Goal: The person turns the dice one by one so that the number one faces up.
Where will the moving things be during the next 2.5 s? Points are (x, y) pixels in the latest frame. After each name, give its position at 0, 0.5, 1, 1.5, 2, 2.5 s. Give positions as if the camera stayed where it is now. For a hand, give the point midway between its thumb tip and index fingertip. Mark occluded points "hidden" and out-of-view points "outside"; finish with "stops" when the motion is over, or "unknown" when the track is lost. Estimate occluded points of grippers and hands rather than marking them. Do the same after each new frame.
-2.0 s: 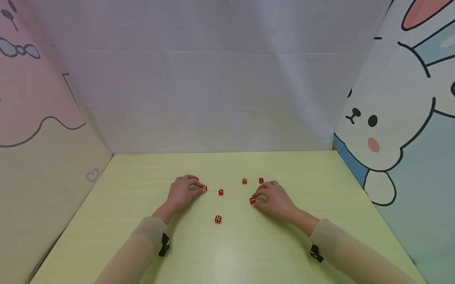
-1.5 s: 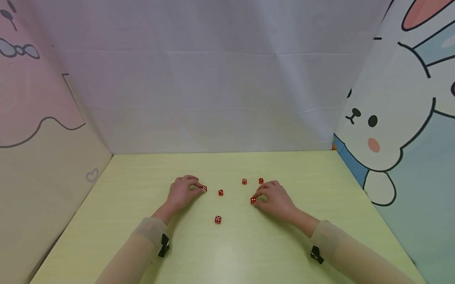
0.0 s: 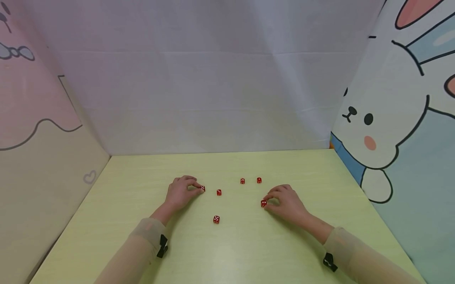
red die with white dots: (264, 204) (263, 204) (263, 203) (264, 202) (263, 199) (261, 193)
right hand: (264, 205) (264, 203) (263, 203) (264, 204) (264, 200) (261, 195)

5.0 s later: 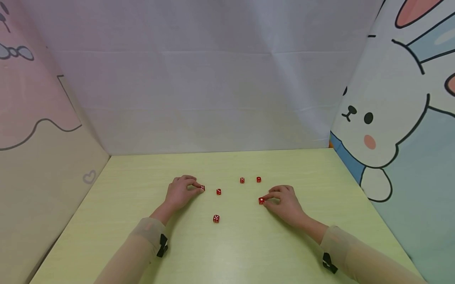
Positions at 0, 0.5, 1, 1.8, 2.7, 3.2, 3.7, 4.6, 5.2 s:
red die with white dots: (262, 201) (262, 201) (262, 201) (264, 199) (272, 181) (271, 177) (269, 178) stops
right hand: (262, 202) (262, 200) (261, 200) (263, 200) (272, 182) (271, 178) (269, 178) stops

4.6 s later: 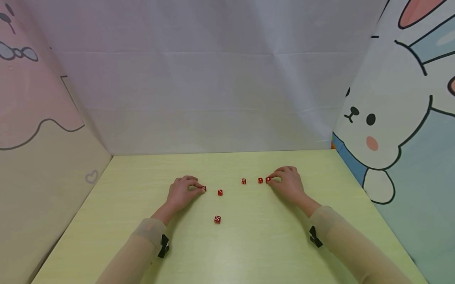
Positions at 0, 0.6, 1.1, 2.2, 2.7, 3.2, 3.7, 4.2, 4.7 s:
right hand: (268, 180) (268, 181) (270, 178) (269, 185) (262, 193) (252, 200) (233, 209) (222, 216) (218, 220)

